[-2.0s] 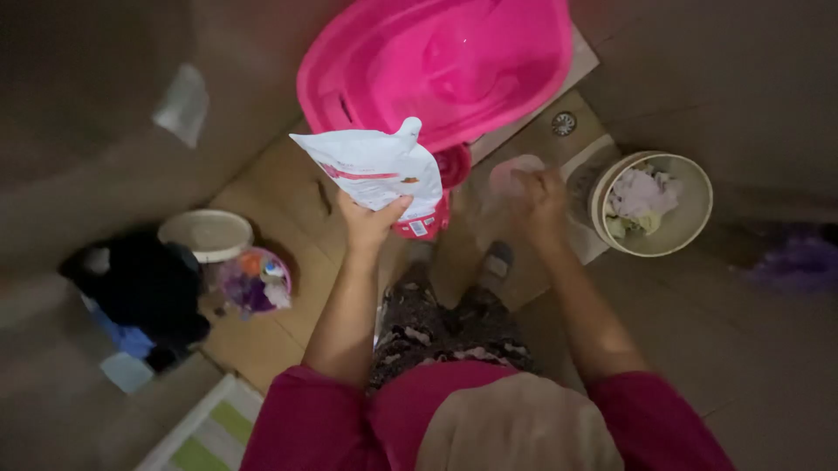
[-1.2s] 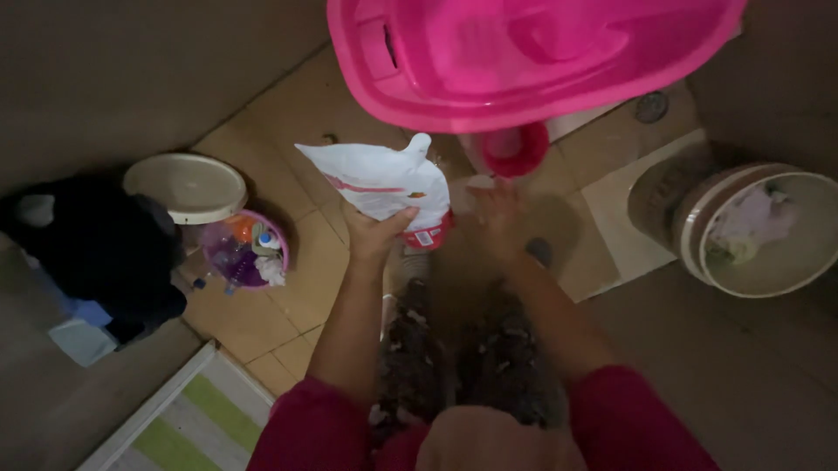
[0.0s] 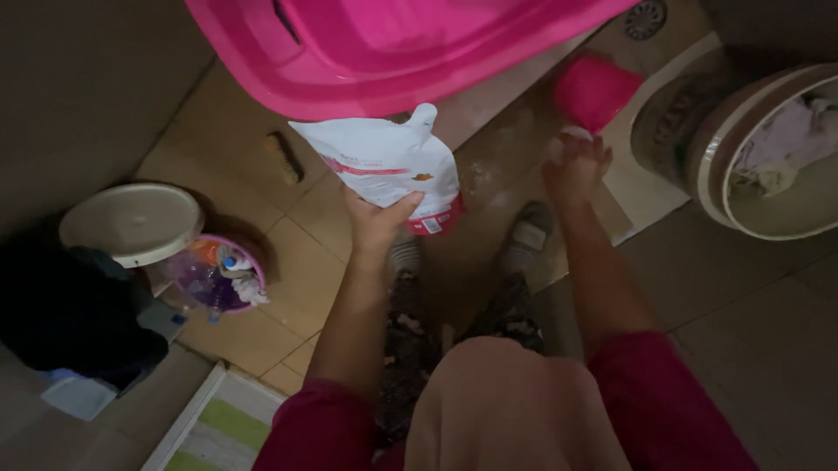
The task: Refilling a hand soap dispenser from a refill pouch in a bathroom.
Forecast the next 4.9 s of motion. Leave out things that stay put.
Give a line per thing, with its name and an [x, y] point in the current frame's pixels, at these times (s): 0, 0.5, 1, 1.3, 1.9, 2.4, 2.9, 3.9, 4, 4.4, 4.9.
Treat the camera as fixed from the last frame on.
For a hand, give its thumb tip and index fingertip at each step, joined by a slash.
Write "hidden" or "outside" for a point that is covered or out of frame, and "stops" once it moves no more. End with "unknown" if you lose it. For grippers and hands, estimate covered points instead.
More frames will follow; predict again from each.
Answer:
white and red soap refill pouch: [390, 167] [390, 166] [401, 172] [450, 174] outside outside outside hidden hidden hidden hidden
clear soap dispenser bottle: [571, 144] [485, 98] hidden hidden hidden hidden hidden hidden hidden hidden hidden
red water dipper: [593, 92] outside stops
left hand: [418, 195]/[394, 155] [420, 191]/[397, 157] [424, 197]/[404, 162] [462, 210]/[439, 156] [816, 372]/outside outside outside unknown
right hand: [549, 162]/[561, 134] [470, 133]/[468, 117] [483, 169]/[488, 162] [508, 224]/[542, 153] unknown

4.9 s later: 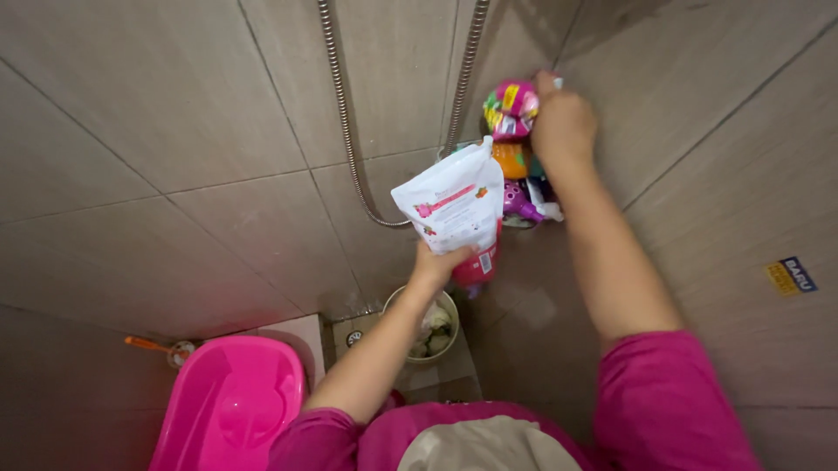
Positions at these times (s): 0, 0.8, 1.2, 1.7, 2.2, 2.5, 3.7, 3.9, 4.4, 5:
white and red soap refill pouch: [458, 209] [419, 231] [360, 282] [367, 319] [403, 324] [384, 306] [381, 282] stops
bunch of pink detergent sachets: [513, 109] [553, 175] [458, 212] [410, 271] [426, 272] [423, 261] [429, 246] [436, 246] stops
small white and pink sachet: hidden hidden hidden hidden hidden [465, 264] [578, 148] [562, 96] [563, 114] [563, 114]
orange and teal pump bottle: [512, 160] [512, 160] [512, 160] [512, 160] [512, 160] [512, 160] [512, 160] [512, 160] [514, 138] [513, 115]
left hand: [474, 249]/[462, 219] [444, 268]/[427, 232] [390, 314]/[365, 283] [397, 347]/[371, 281] [420, 346]/[417, 301] [411, 329]/[405, 289] [409, 310]/[407, 278] stops
right hand: [546, 103]/[541, 85] [576, 169]/[598, 153] [493, 194]/[499, 178] [426, 248]/[408, 231] [423, 269]/[418, 228] [442, 271]/[422, 220] [564, 159]/[565, 147] [555, 108]/[562, 95] [505, 168]/[506, 129] [491, 135]/[509, 98]

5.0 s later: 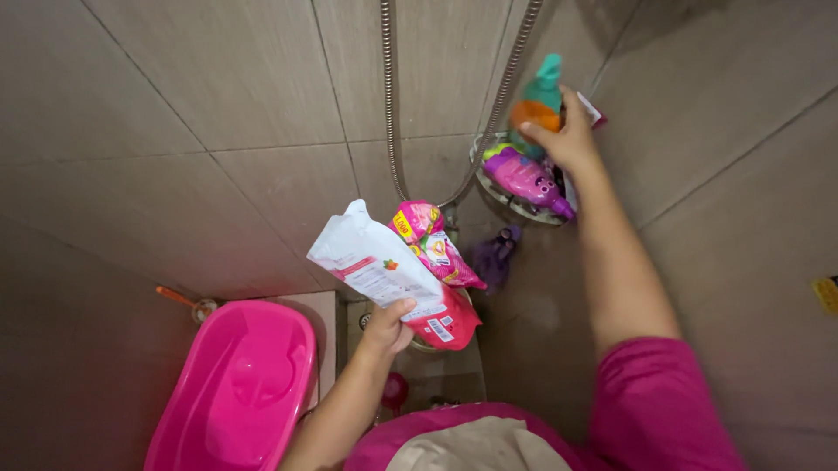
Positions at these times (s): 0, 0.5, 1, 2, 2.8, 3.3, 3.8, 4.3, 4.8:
white and red soap refill pouch: [388, 272] [392, 271] [402, 269] [410, 269] [415, 269] [407, 260] [411, 262] [417, 253] [438, 220]
bunch of pink detergent sachets: [435, 243] [438, 244] [451, 244] [457, 245] [460, 245] [454, 236] [457, 237] [464, 227] [485, 197]
orange and teal pump bottle: [537, 111] [525, 108] [519, 112] stops
purple pump bottle: [524, 179] [524, 179] [515, 193] [487, 162] [503, 183] [495, 176] [475, 189] stops
left hand: [411, 302]/[413, 270] [415, 302]/[419, 272] [423, 301]/[426, 270] [425, 301]/[431, 270] [429, 300]/[433, 269] [424, 291]/[428, 262] [426, 293]/[432, 263] [432, 283]/[438, 254] [454, 251]/[453, 222]
right hand: [524, 127]/[549, 88] [531, 126]/[564, 104] [512, 167]/[530, 157] [519, 161]/[506, 147] [523, 172]/[508, 142] [531, 146]/[518, 145] [528, 163]/[496, 147] [507, 165]/[497, 154] [512, 167]/[499, 159]

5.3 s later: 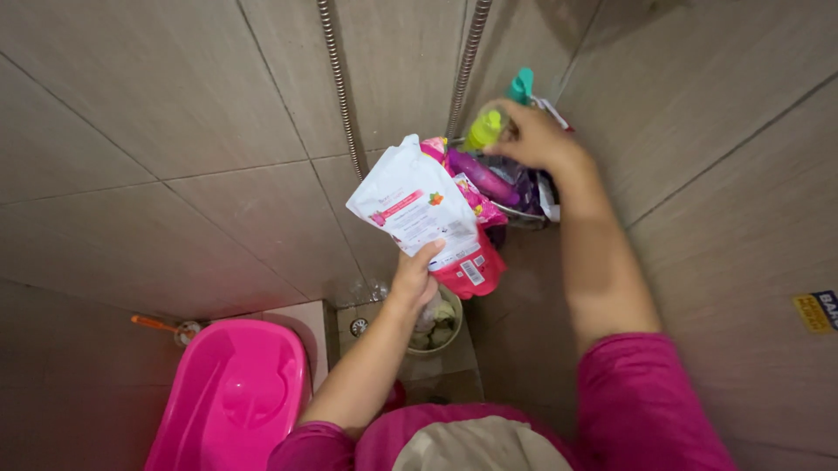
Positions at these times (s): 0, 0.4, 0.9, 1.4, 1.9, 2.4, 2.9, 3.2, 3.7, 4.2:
white and red soap refill pouch: [423, 215] [424, 213] [424, 218] [423, 219] [427, 226] [436, 242] [430, 250] [426, 259] [329, 285] [353, 260]
bunch of pink detergent sachets: [469, 187] [470, 188] [471, 191] [472, 194] [474, 195] [481, 204] [472, 204] [459, 205] [433, 208] [438, 243]
orange and teal pump bottle: [519, 94] [503, 146] [510, 150] [492, 137] stops
lime green spray bottle: [484, 130] [459, 127] stops
left hand: [442, 244]/[438, 215] [441, 243]/[436, 214] [442, 247]/[435, 213] [439, 247]/[433, 217] [441, 252]/[442, 222] [445, 265]/[451, 232] [433, 266]/[443, 234] [426, 274]/[430, 238] [327, 299]/[329, 269] [353, 272]/[351, 241]
right hand: [488, 156]/[483, 117] [504, 142]/[505, 112] [556, 145]/[540, 116] [526, 134]/[529, 105] [571, 183]/[577, 164] [492, 213]/[481, 182] [477, 245]/[468, 216] [464, 254]/[453, 221] [435, 240]/[448, 213] [471, 241]/[472, 200]

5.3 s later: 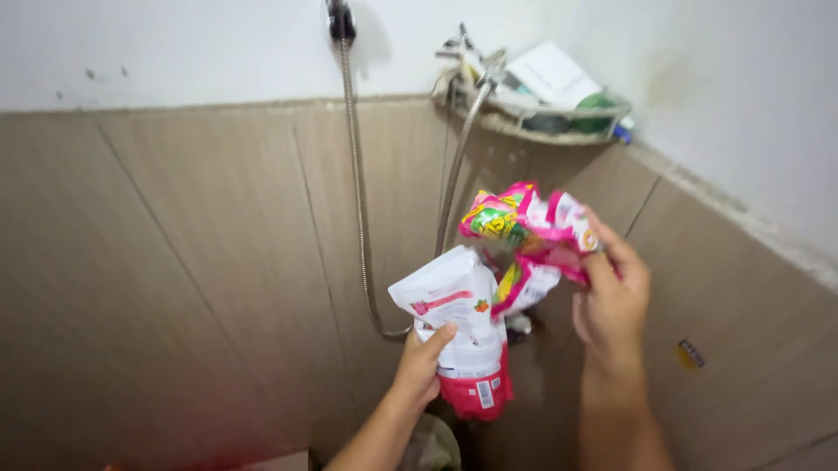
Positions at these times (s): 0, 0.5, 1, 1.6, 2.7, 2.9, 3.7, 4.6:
white and red soap refill pouch: [461, 327] [455, 315] [444, 320] [440, 344] [418, 364] [423, 379] [399, 412] [399, 413]
bunch of pink detergent sachets: [526, 238] [510, 54] [491, 87] hidden hidden hidden hidden hidden
black-handled scissors: hidden hidden hidden hidden [467, 316] [465, 355] [419, 360] [428, 366]
left hand: [453, 326]/[458, 306] [445, 314]/[451, 295] [436, 322]/[438, 303] [432, 348]/[432, 329] [411, 369]/[407, 352] [419, 387]/[412, 369] [432, 454]/[410, 408] [425, 458]/[426, 412]
right hand: [586, 248]/[585, 213] [550, 36]/[553, 21] [535, 128]/[548, 86] [503, 288]/[505, 289] [460, 347]/[448, 339] [434, 370]/[427, 351] [417, 367]/[406, 358] [423, 383]/[413, 355]

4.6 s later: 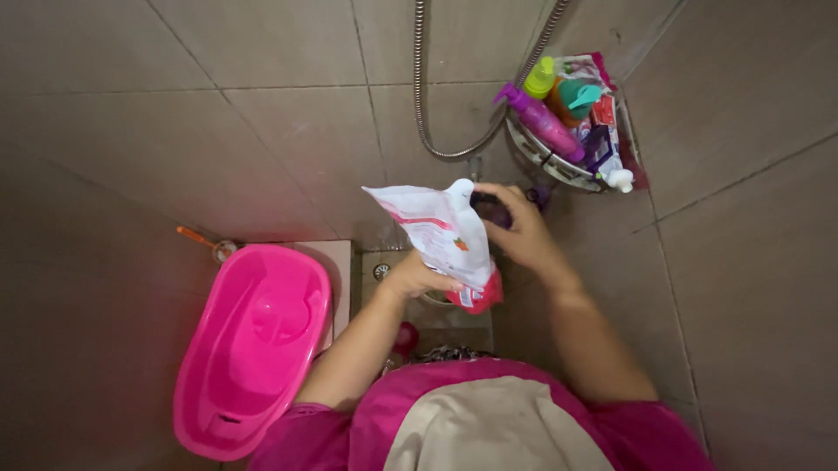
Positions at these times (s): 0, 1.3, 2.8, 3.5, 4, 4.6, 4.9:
white and red soap refill pouch: [443, 241] [397, 252] [338, 317] [343, 319] [339, 305] [338, 297] [332, 291]
black-handled scissors: [490, 207] [492, 252] [399, 318] [409, 305] [396, 274] [383, 240] [425, 258]
left hand: [458, 291]/[470, 247] [419, 292]/[409, 253] [353, 367]/[338, 312] [348, 375]/[342, 319] [340, 359]/[336, 313] [346, 344]/[339, 291] [344, 334]/[334, 291]
right hand: [478, 223]/[476, 189] [505, 249]/[498, 256] [405, 345]/[404, 321] [415, 327]/[417, 313] [402, 299]/[409, 292] [384, 260]/[386, 261] [421, 273]/[419, 266]

